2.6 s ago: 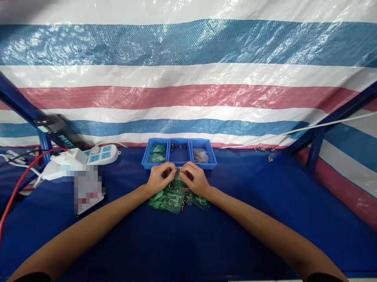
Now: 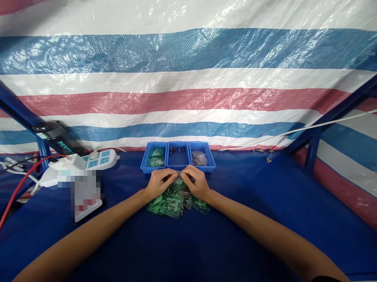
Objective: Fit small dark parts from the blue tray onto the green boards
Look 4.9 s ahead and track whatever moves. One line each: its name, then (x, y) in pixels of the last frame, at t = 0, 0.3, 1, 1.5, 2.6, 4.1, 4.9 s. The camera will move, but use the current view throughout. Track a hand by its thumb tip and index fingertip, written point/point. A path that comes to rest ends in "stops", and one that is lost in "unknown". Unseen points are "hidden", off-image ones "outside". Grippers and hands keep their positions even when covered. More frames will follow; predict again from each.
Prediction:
left hand: (177, 175)/(178, 175) (177, 174)/(178, 175) (177, 174)/(178, 175) (177, 174)/(178, 173) (175, 173)/(178, 170) (171, 172)/(174, 164) (173, 174)/(173, 164)
right hand: (183, 174)/(181, 177) (183, 174)/(180, 175) (183, 174)/(179, 175) (182, 174)/(179, 175) (182, 174)/(180, 176) (183, 175)/(176, 168) (180, 177)/(177, 172)

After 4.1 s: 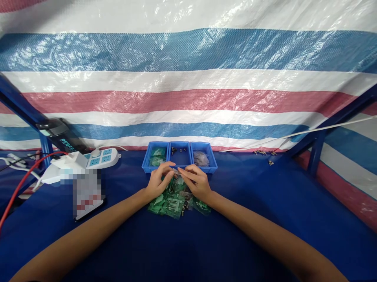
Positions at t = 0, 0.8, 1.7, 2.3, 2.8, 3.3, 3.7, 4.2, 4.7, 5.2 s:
left hand: (173, 172)/(175, 164) (175, 174)/(175, 164) (176, 174)/(179, 167) (176, 174)/(181, 169) (177, 174)/(180, 168) (177, 173)/(178, 170) (176, 173)/(177, 170) (176, 173)/(176, 168) (178, 174)/(178, 172) (180, 177)/(178, 175)

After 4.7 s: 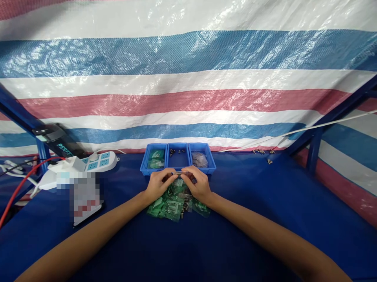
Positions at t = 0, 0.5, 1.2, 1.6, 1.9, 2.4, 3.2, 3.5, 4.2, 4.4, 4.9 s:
right hand: (183, 176)/(181, 171) (183, 176)/(178, 173) (185, 175)/(182, 179) (185, 174)/(183, 176) stops

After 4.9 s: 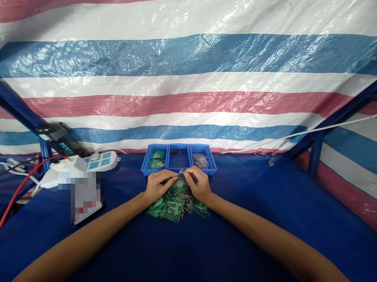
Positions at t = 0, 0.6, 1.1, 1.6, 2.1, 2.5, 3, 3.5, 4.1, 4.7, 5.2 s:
small clear plastic bag: (181, 173) (181, 174) (179, 176) (179, 174) (179, 174) (178, 170) (202, 158) (200, 160) (200, 160) hidden hidden
green circuit board in clear bag: hidden hidden hidden (179, 185) (179, 185) (179, 185) (179, 185) (179, 185) (179, 185) (177, 174) (178, 173)
left hand: (177, 179)/(178, 176) (176, 178)/(177, 177) (176, 177)/(177, 174) (177, 178)/(178, 168) (176, 177)/(175, 169) (174, 176)/(174, 167) (174, 175)/(174, 169) (172, 174)/(174, 170) (173, 175)/(175, 172) (175, 177)/(177, 174) (176, 175)/(174, 176)
right hand: (187, 173)/(185, 177) (186, 174)/(184, 176) (183, 177)/(180, 176) (184, 175)/(183, 177) (184, 176)/(182, 176) (183, 170)/(183, 175) (203, 153)/(202, 151) (197, 204)/(205, 197) (188, 186)/(186, 187) (186, 169)/(185, 172) (182, 175)/(184, 180)

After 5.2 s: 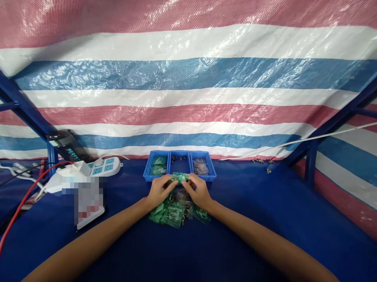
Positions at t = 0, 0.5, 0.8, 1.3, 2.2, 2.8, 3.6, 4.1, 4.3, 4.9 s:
left hand: (177, 181)/(176, 181) (179, 182)/(172, 187) (178, 182)/(168, 191) (177, 181)/(176, 183) (179, 184)/(177, 186) (180, 185)/(177, 189) (178, 183)/(175, 189) (175, 181)/(170, 189) (176, 181)/(172, 187) (179, 184)/(180, 182)
right hand: (183, 180)/(185, 185) (184, 181)/(185, 183) (183, 182)/(185, 185) (183, 182)/(190, 189) (184, 183)/(185, 182) (183, 184)/(184, 185) (183, 183)/(185, 187) (182, 184)/(185, 189) (183, 184)/(181, 185) (181, 184)/(188, 193)

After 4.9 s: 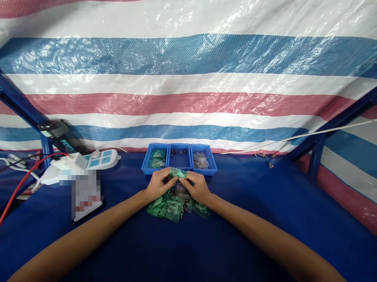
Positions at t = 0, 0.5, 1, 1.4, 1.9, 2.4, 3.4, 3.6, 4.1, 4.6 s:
left hand: (178, 178)/(179, 176) (175, 177)/(176, 179) (177, 176)/(173, 180) (178, 177)/(173, 180) (177, 176)/(176, 178) (175, 175)/(173, 179) (176, 173)/(173, 179) (176, 173)/(174, 178) (177, 175)/(178, 167) (178, 177)/(176, 174)
right hand: (181, 178)/(187, 187) (180, 180)/(181, 182) (181, 179)/(183, 182) (181, 179)/(183, 182) (182, 177)/(182, 180) (183, 176)/(183, 179) (183, 177)/(185, 179) (182, 179)/(182, 177) (182, 179)/(184, 179) (183, 178)/(184, 174)

